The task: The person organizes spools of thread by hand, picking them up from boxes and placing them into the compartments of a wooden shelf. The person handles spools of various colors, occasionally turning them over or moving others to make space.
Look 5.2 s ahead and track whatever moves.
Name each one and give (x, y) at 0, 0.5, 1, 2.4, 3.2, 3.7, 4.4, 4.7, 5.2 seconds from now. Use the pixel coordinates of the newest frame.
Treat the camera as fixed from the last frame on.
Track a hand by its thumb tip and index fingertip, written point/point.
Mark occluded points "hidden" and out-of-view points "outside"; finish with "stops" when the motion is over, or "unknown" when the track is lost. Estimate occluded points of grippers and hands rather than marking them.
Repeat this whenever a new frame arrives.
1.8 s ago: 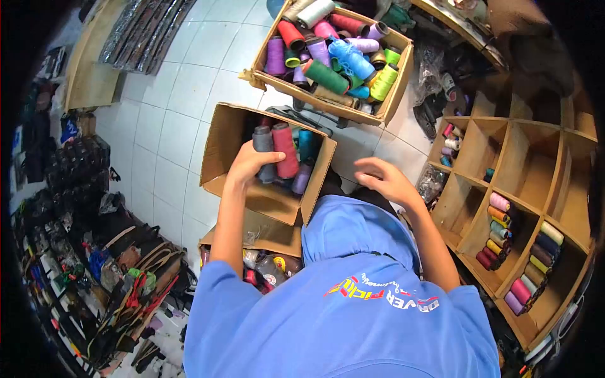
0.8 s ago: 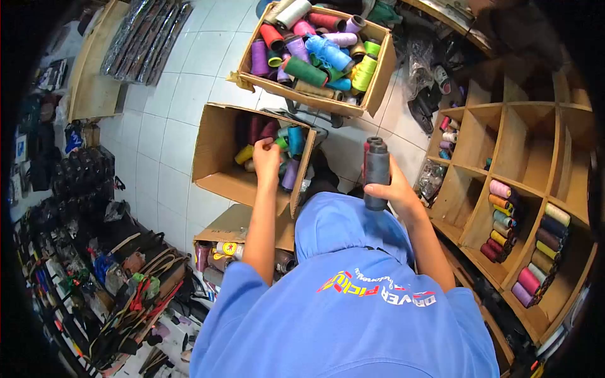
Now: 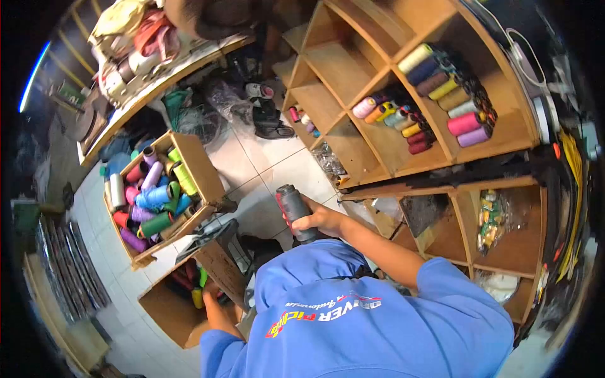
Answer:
dark grey thread spool: (298, 214) (303, 214) (304, 210) (371, 149) (358, 144) (375, 154) (463, 113) (457, 109) (457, 111)
large dark red thread spool: (283, 208) (294, 208) (326, 188) (464, 145) (473, 143) stops
lavender thread spool: (218, 292) (214, 296) (300, 237) (381, 141) (362, 134) (374, 144) (392, 152) (387, 152) (398, 147)
grey thread spool with lime core: hidden hidden (262, 211) (376, 169) (362, 165) (376, 163) (392, 162) (388, 160) (399, 155)
left hand: (223, 285)/(217, 281) (206, 285)/(204, 280) (285, 243)/(269, 200) (376, 132)/(386, 125) (362, 126)/(370, 119) (384, 138)/(383, 128) (405, 145)/(402, 133) (401, 145)/(397, 131) (412, 142)/(411, 126)
right hand: (296, 227)/(284, 201) (306, 226)/(288, 201) (326, 239)/(317, 168) (462, 141)/(465, 145) (460, 142)/(472, 154) (453, 141)/(463, 149) (472, 107)/(478, 104) (462, 105)/(471, 100) (445, 110)/(448, 103)

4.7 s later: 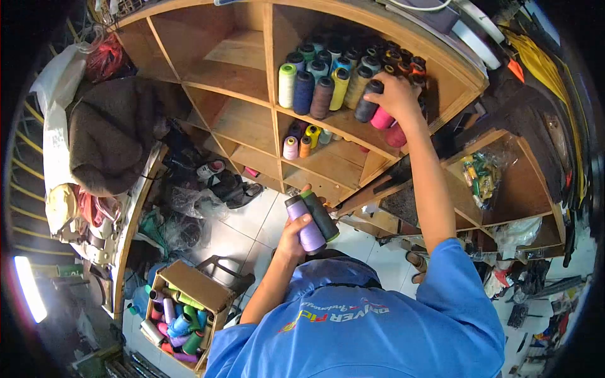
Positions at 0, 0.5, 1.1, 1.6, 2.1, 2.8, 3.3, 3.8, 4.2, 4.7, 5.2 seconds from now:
lavender thread spool: (305, 225) (309, 221) (312, 202) (321, 145) (369, 125) (384, 123) stops
grey thread spool with lime core: (320, 216) (325, 210) (355, 98) stops
turquoise thread spool: hidden hidden hidden hidden hidden hidden hidden (241, 356) (240, 360) (239, 365) (219, 354)
left hand: (309, 218)/(309, 187) (314, 217)/(316, 181) (322, 191)/(317, 177) (329, 144)/(315, 123) (380, 134)/(355, 94) (377, 143)/(372, 126) (260, 242)/(261, 246) outside (246, 338)/(241, 335) (232, 368)/(231, 368) (221, 376)/(213, 363)
right hand: (367, 98)/(376, 81) (336, 144)/(340, 124) (354, 86)/(359, 74) (351, 92)/(356, 78) (377, 120)/(378, 105) (403, 98)/(406, 88) (302, 254)/(292, 254) (248, 319)/(244, 318) (263, 309)/(261, 303) (259, 316)/(256, 310) (237, 352)/(223, 335)

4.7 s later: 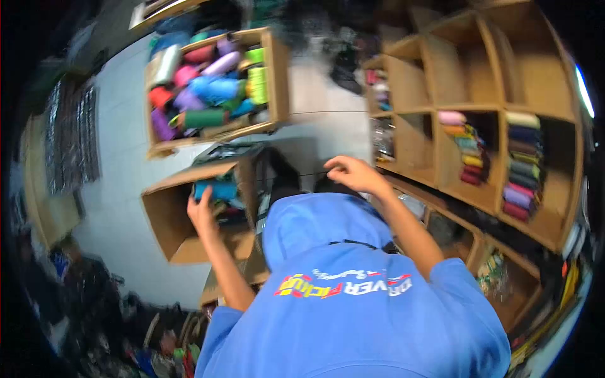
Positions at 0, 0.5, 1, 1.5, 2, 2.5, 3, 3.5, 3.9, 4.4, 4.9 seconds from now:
turquoise thread spool: (216, 191) (328, 177) (389, 163) (387, 152) (405, 199) (403, 187) (415, 191) (419, 193) (406, 176) (342, 192) (302, 157)
left hand: (209, 187)/(202, 185) (325, 210)/(309, 177) (392, 191)/(371, 165) (386, 187)/(372, 155) (411, 222)/(392, 174) (407, 213)/(380, 164) (420, 219)/(398, 174) (422, 215)/(398, 172) (415, 200)/(392, 157) (337, 209)/(295, 167) (193, 182)/(189, 189)
right hand: (331, 176)/(329, 166) (376, 201)/(353, 161) (431, 188)/(424, 191) (426, 183)/(424, 186) (425, 175)/(421, 175) (421, 222)/(426, 220) (422, 223)/(441, 194) (434, 208)/(446, 197) (461, 155)/(463, 133) (349, 201)/(345, 168) (305, 160)/(308, 134)

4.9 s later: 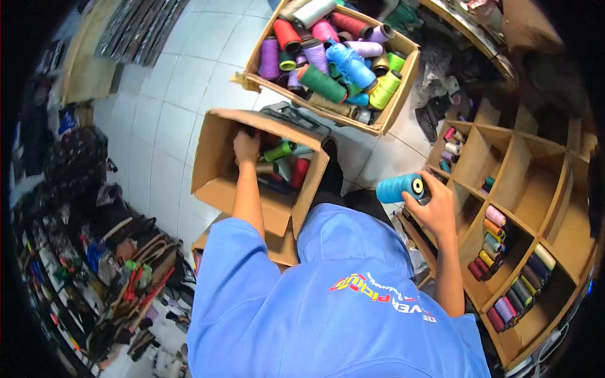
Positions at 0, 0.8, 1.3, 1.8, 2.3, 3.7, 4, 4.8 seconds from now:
turquoise thread spool: (401, 188) (437, 221) (477, 256) (488, 240) (491, 245) stops
maroon thread spool: hidden hidden (393, 179) (476, 246) (489, 239) stops
maroon thread spool: (275, 137) (275, 137) (275, 137) (275, 137) (275, 137) (275, 137) (275, 137) (267, 158)
left hand: (258, 130)/(249, 134) (254, 131)/(236, 135) (398, 193)/(386, 180) (475, 253)/(481, 240) (483, 246)/(492, 233) (390, 187)/(400, 183) (247, 153)/(241, 147) (262, 166)/(254, 166)
right hand: (406, 195)/(419, 175) (445, 226)/(450, 223) (482, 259)/(483, 260) (492, 240)/(496, 243) (485, 248)/(488, 250) (403, 228)/(403, 220) (395, 204)/(396, 199) (371, 180)/(371, 174)

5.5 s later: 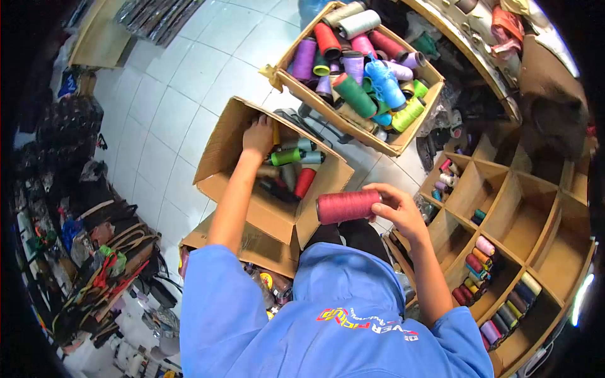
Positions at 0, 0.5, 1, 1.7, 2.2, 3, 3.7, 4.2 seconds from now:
maroon thread spool: (348, 206) (369, 213) (402, 216) (461, 284) (473, 281) (481, 284) stops
purple thread spool: hidden hidden (285, 148) (477, 298) (474, 295) (483, 295) (474, 281) (482, 284)
navy thread spool: hidden hidden (261, 158) (413, 273) (416, 273) (420, 273) (411, 259) (414, 261)
left hand: (269, 133)/(267, 123) (265, 128)/(265, 120) (273, 147)/(265, 126) (450, 288)/(458, 276) (445, 285)/(453, 273) (457, 286)/(466, 275) (447, 269)/(453, 253) (451, 271)/(456, 257)
right hand: (373, 206)/(366, 189) (391, 215)/(385, 200) (420, 223)/(413, 208) (463, 286)/(466, 288) (473, 281)/(480, 280) (451, 292)/(461, 279) (466, 274)/(465, 278) (454, 272)/(457, 271)

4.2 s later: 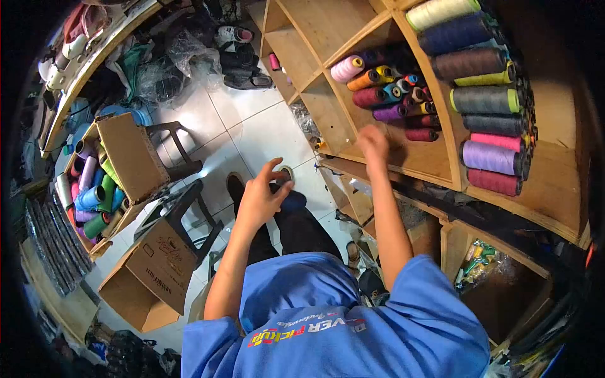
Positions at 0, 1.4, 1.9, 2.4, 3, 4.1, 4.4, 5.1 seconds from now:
navy thread spool: (288, 199) (378, 113) (378, 113) (378, 113) (378, 113) (378, 113) (378, 113) hidden
lime green thread spool: (154, 258) (154, 258) (154, 258) (148, 264) (139, 273) (170, 253) (193, 228) (348, 96)
yellow thread spool: (139, 258) (139, 258) (139, 258) (139, 258) (139, 258) hidden hidden (132, 246)
left hand: (291, 184)/(281, 160) (236, 194)/(223, 175) (106, 313)/(104, 310) (155, 255)/(150, 251) (141, 277)/(134, 266) (148, 247)/(145, 246) (132, 266)/(135, 266) (143, 251)/(132, 241)
right hand: (356, 139)/(361, 129) (365, 122)/(374, 126) (275, 174)/(278, 171) (198, 196)/(196, 188) (175, 222)/(175, 213) (165, 242)/(168, 230) (195, 220)/(200, 208) (350, 98)/(359, 85)

